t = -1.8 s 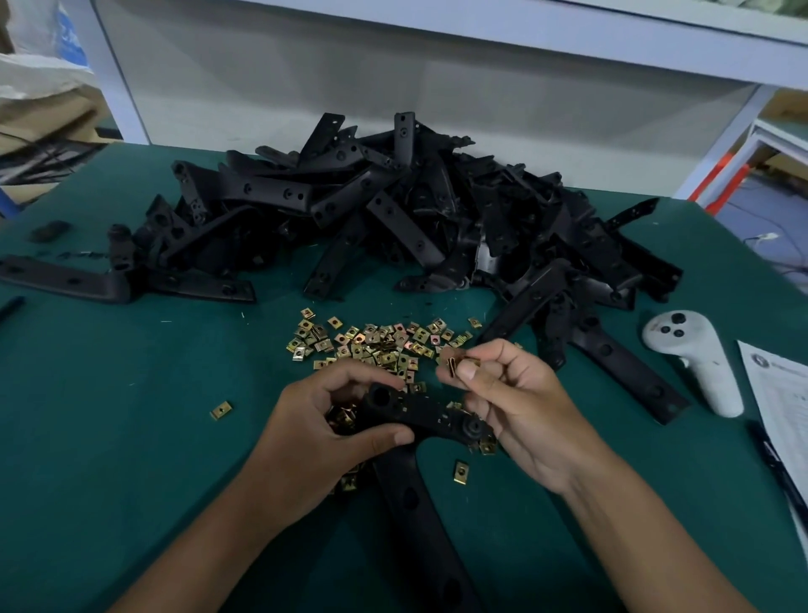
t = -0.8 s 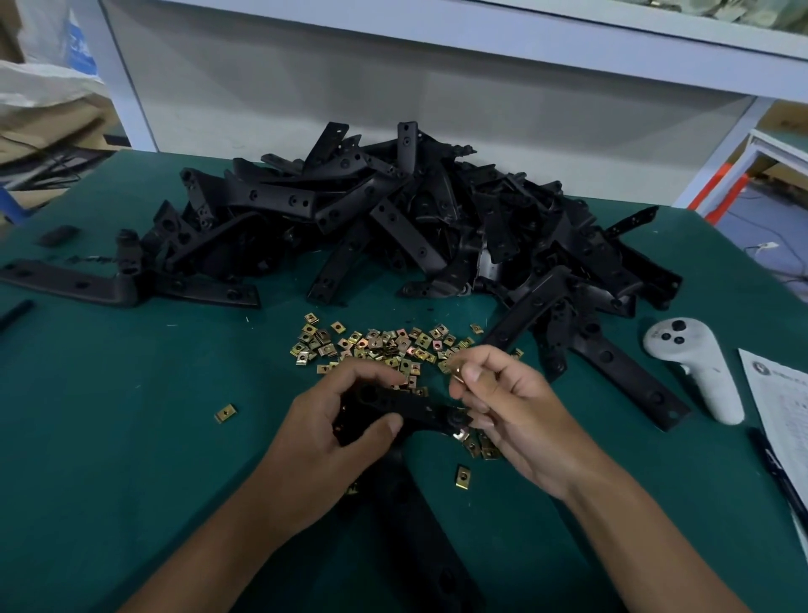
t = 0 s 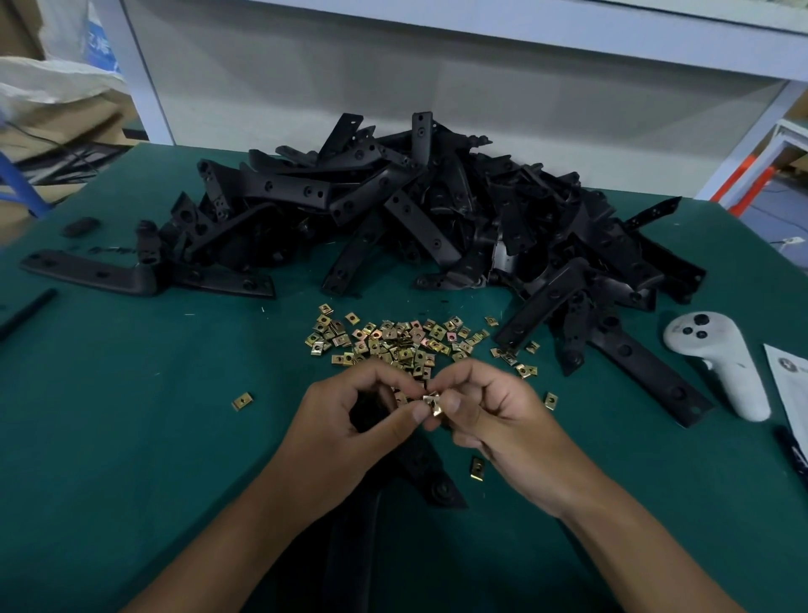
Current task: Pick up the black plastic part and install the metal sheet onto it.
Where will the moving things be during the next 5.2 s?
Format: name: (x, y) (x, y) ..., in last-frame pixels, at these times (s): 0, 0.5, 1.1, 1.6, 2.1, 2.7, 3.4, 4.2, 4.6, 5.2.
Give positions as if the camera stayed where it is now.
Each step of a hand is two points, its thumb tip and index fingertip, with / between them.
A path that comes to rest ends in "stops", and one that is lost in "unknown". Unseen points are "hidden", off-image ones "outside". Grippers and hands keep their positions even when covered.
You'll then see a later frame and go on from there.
black plastic bracket: (370, 493) (370, 484) (362, 495) (365, 488) (372, 481) (363, 477) (355, 495) (347, 495) (358, 512) (413, 485)
brass metal clip: (434, 404) (430, 392) (429, 393) (433, 394) (436, 383) (439, 406) (416, 428) (397, 428) (426, 474) (479, 436)
brass metal clip: (427, 401) (420, 390) (422, 394) (423, 395) (422, 389) (388, 360) (389, 361) (365, 350) (427, 394) (460, 369)
left hand: (427, 408)/(422, 401) (415, 391)/(416, 407) (419, 396)/(420, 400) (416, 386)/(423, 393) (416, 395)/(415, 396) (391, 361)/(389, 371) (389, 365)/(387, 369) (366, 351)/(366, 355) (432, 404)/(430, 405) (427, 418)/(422, 395)
right hand: (445, 390)/(426, 388) (432, 405)/(434, 393) (438, 390)/(427, 379) (443, 387)/(431, 399) (437, 397)/(429, 372) (437, 407)/(447, 391) (413, 421)/(415, 420) (428, 402)/(394, 405) (428, 391)/(414, 375) (459, 370)/(461, 371)

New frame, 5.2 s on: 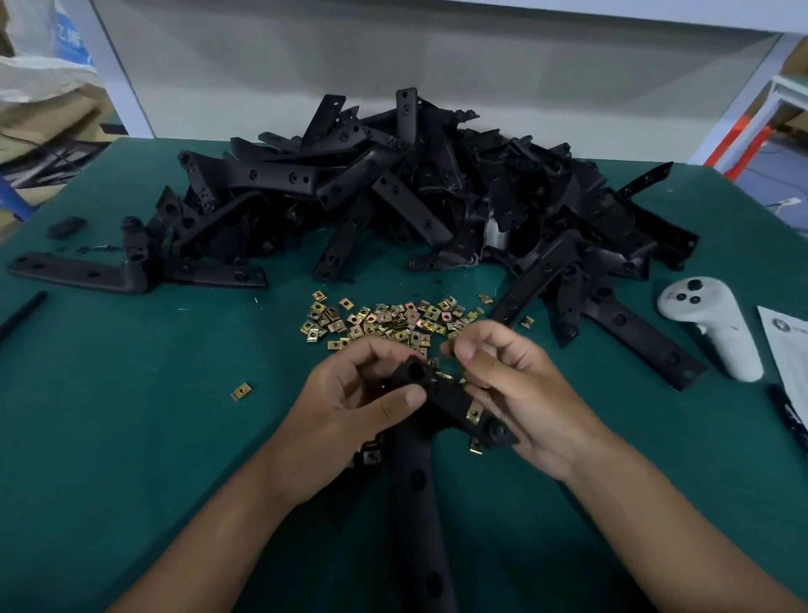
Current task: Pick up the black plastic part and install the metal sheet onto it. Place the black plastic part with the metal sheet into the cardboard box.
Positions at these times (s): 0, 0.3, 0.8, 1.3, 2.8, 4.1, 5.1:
black plastic bracket: (535, 278) (535, 278) (535, 278) (535, 278) hidden (553, 279) (380, 365)
brass metal clip: (453, 346) (443, 363) (441, 362) (436, 363) hidden hidden hidden
left hand: (423, 396)/(418, 374) (418, 389)/(422, 361) (419, 390)/(424, 357) (418, 385)/(419, 350) unknown
right hand: (453, 347)/(455, 349) (449, 358)/(443, 348) (449, 354)/(440, 351) (459, 339)/(435, 349) unknown

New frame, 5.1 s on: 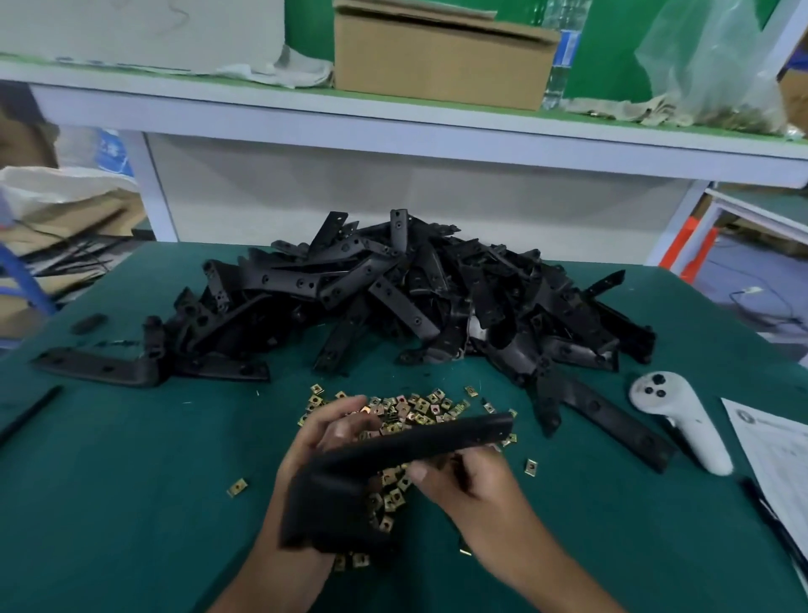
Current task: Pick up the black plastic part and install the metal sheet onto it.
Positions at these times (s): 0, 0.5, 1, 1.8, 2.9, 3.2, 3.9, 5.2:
black plastic bracket: (372, 461) (387, 496) (405, 538) (429, 557) (422, 559) (422, 563) (425, 565) (416, 550)
brass metal clip: hidden hidden hidden hidden (453, 435) (458, 432) (433, 476) (424, 481)
right hand: (408, 459)/(402, 453) (423, 476)/(416, 470) (419, 485)/(415, 445) (433, 488)/(429, 466) (459, 441)/(447, 436) (461, 443)/(457, 435) (439, 470)/(431, 466) (436, 467)/(416, 467)

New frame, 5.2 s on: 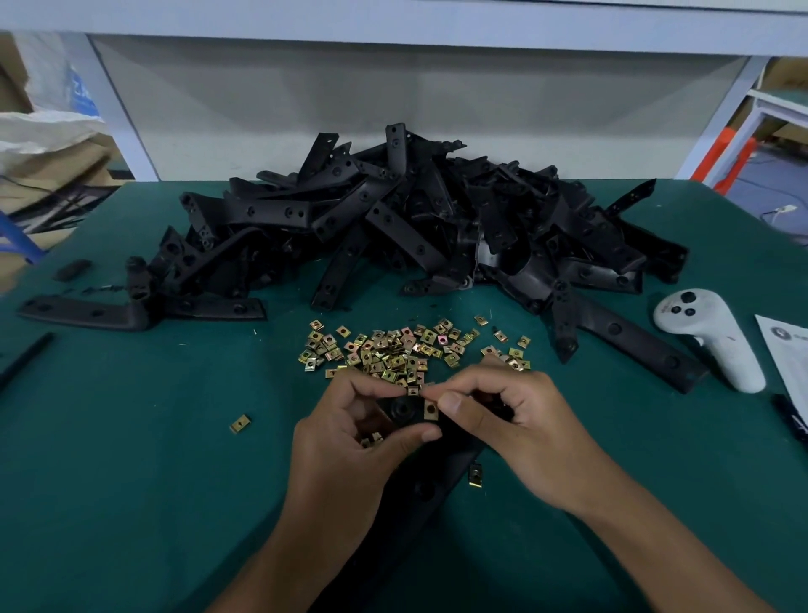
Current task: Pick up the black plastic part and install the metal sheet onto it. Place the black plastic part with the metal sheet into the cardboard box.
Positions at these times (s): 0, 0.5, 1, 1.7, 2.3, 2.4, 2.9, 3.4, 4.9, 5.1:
black plastic bracket: (423, 478) (422, 462) (421, 447) (420, 472) (422, 481) (422, 483) (422, 486) (418, 476) hidden hidden
brass metal clip: (431, 409) (421, 399) (403, 386) (399, 412) (405, 417) (407, 418) (407, 419) (396, 408) hidden hidden
brass metal clip: hidden (504, 371) (478, 354) (466, 362) (433, 391) (434, 390) (447, 395) (445, 405) hidden hidden
left hand: (445, 435)/(401, 392) (429, 424)/(420, 380) (417, 403)/(404, 370) (456, 438)/(419, 394) (446, 440)/(421, 399) (446, 440)/(425, 401) (447, 438)/(426, 398) (445, 432)/(413, 391) (423, 399)/(423, 344) (398, 389)/(389, 359)
right hand: (443, 394)/(421, 396) (499, 386)/(473, 345) (476, 360)/(465, 322) (455, 374)/(459, 357) (439, 386)/(440, 395) (440, 387)/(445, 401) (444, 386)/(452, 396) (456, 367)/(448, 401) (728, 484)/(737, 502) (555, 338)/(577, 317)

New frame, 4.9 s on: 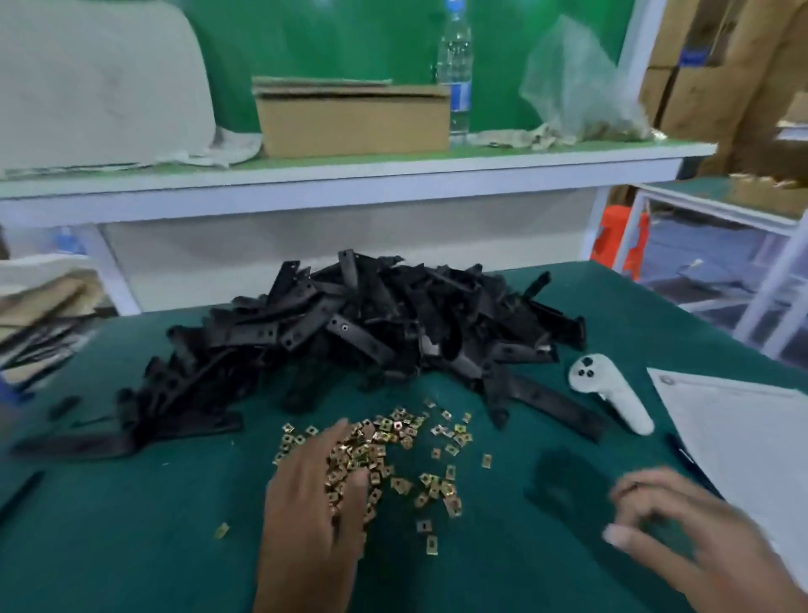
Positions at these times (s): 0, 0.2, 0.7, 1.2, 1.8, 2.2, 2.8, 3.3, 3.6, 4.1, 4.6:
black plastic bracket: (537, 397) (537, 397) (472, 377) (302, 463) (385, 546) (385, 558) (381, 565) (375, 571) (352, 558) (377, 581) (388, 575)
brass metal clip: hidden hidden hidden hidden (432, 451) (423, 447) (395, 494) (393, 486) (419, 466) (418, 470) (398, 486)
left hand: (368, 476)/(368, 432) (354, 473)/(350, 449) (375, 494)/(374, 451) (263, 449)/(281, 439) (397, 524)/(377, 478) (384, 502)/(392, 490) (396, 506)/(391, 479) (389, 494)/(388, 487) (336, 467)/(343, 473) (371, 488)/(375, 493) (384, 502)/(373, 493)
right hand: (600, 508)/(621, 524) (483, 411)/(499, 390) (434, 430)/(434, 407) (437, 531)/(430, 479) (434, 452)/(423, 448) (422, 457)/(413, 443) (395, 508)/(391, 466) (401, 493)/(399, 468) (423, 471)/(409, 465) (423, 461)/(415, 466) (408, 485)/(390, 470)

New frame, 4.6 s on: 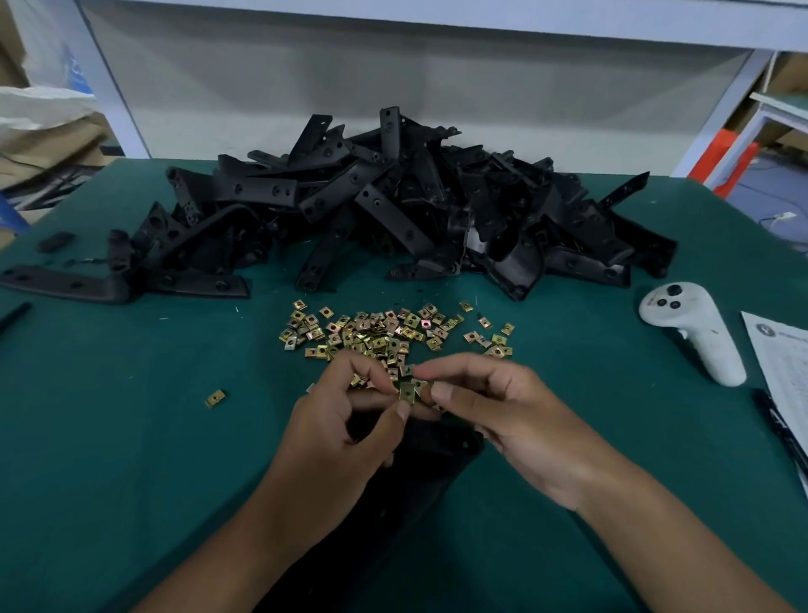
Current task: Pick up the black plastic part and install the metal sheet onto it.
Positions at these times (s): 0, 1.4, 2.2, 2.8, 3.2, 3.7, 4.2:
black plastic bracket: (398, 487) (403, 497) (412, 507) (403, 514) (405, 517) (401, 499) (397, 496)
brass metal clip: (422, 389) (438, 387) (454, 422) (451, 423) (455, 432) (435, 410) (435, 420)
left hand: (403, 404)/(390, 391) (443, 441)/(405, 380) (449, 459)/(409, 371) (448, 454)/(410, 371) (451, 456)/(425, 383) (432, 437)/(401, 385) (434, 449)/(421, 398)
right hand: (436, 391)/(415, 370) (445, 384)/(431, 392) (448, 417)/(446, 428) (449, 426)/(450, 435) (452, 437)/(460, 452) (445, 410)/(424, 420) (450, 422)/(438, 433)

